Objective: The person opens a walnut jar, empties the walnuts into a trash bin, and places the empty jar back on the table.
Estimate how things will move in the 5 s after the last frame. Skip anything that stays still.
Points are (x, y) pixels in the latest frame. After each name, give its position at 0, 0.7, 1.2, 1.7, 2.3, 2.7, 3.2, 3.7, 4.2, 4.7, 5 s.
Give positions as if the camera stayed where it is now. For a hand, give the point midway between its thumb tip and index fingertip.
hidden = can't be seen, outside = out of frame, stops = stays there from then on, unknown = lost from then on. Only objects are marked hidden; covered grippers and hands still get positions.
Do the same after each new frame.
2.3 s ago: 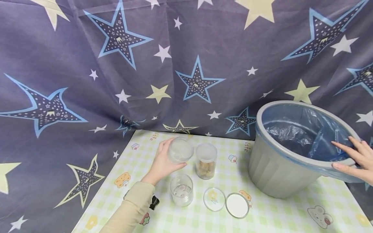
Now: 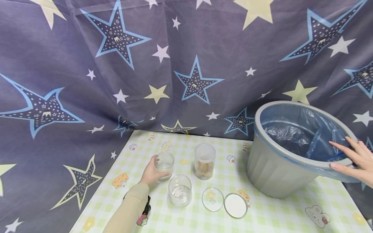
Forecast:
left hand: (159, 163) (156, 166) (156, 166) (154, 167) (149, 162) (149, 156) (158, 149) (175, 146) (188, 148) (196, 151) (196, 153)

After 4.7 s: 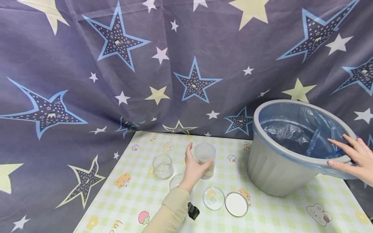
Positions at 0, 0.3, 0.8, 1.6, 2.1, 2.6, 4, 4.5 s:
left hand: (196, 150) (196, 153) (197, 156) (199, 156) (198, 155) (201, 151) (203, 155) (199, 161)

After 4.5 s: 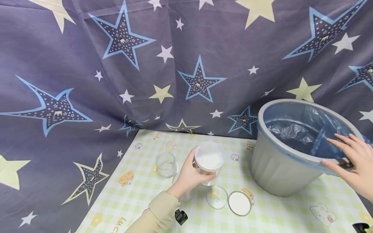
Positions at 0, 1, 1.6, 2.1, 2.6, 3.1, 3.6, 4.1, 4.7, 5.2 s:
clear walnut jar: (209, 166) (214, 172) (220, 178) (218, 178) (218, 178) (217, 179) (217, 179) (217, 186) (217, 181) (217, 183)
frosted plastic lid: (210, 156) (222, 168) (231, 176) (231, 177) (231, 177) (231, 179) (231, 178) (231, 185) (231, 179) (232, 183)
left hand: (203, 159) (213, 170) (218, 175) (217, 176) (217, 176) (214, 177) (215, 177) (215, 182) stops
right hand: (318, 146) (245, 172) (226, 174) (221, 176) (222, 177) (222, 178) (224, 178) (223, 188) (225, 172) (224, 181)

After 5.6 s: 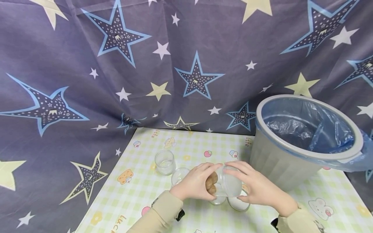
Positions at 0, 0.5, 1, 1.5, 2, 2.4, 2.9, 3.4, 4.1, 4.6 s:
frosted plastic lid: (231, 182) (233, 178) (233, 179) (231, 181) (233, 180) (233, 181) (233, 180) (233, 179) (235, 178) (230, 173)
right hand: (225, 184) (226, 167) (222, 176) (225, 183) (222, 171) (220, 177) (224, 175) (222, 173) (223, 176) (229, 172)

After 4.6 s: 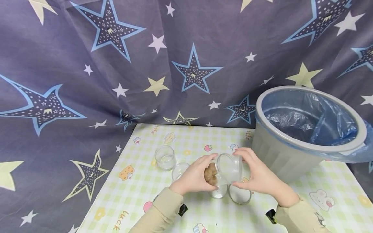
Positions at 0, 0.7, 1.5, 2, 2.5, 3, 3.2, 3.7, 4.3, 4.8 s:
clear walnut jar: (216, 172) (206, 163) (200, 161) (200, 161) (201, 161) (201, 161) (201, 161) (201, 161) (203, 162) (204, 163)
frosted plastic lid: (230, 168) (232, 162) (223, 163) (223, 166) (223, 167) (223, 167) (223, 167) (224, 168) stops
left hand: (212, 170) (201, 162) (194, 161) (194, 161) (194, 161) (195, 161) (195, 161) (195, 161) (196, 162) (198, 163)
right hand: (228, 167) (229, 163) (216, 160) (217, 163) (218, 166) (218, 166) (218, 165) (217, 162) (221, 165) (227, 168)

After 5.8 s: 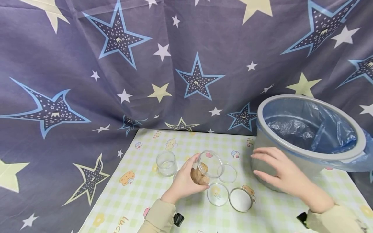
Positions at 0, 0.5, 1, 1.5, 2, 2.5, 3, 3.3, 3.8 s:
clear walnut jar: (206, 169) (205, 169) (206, 169) (206, 164) (211, 154) (222, 137) (235, 122) (244, 117) (253, 112)
left hand: (200, 169) (200, 169) (200, 168) (200, 163) (204, 152) (214, 137) (226, 123) (237, 117) (249, 112)
right hand: (247, 164) (293, 150) (318, 145) (317, 145) (317, 149) (315, 148) (315, 148) (315, 146) (316, 145)

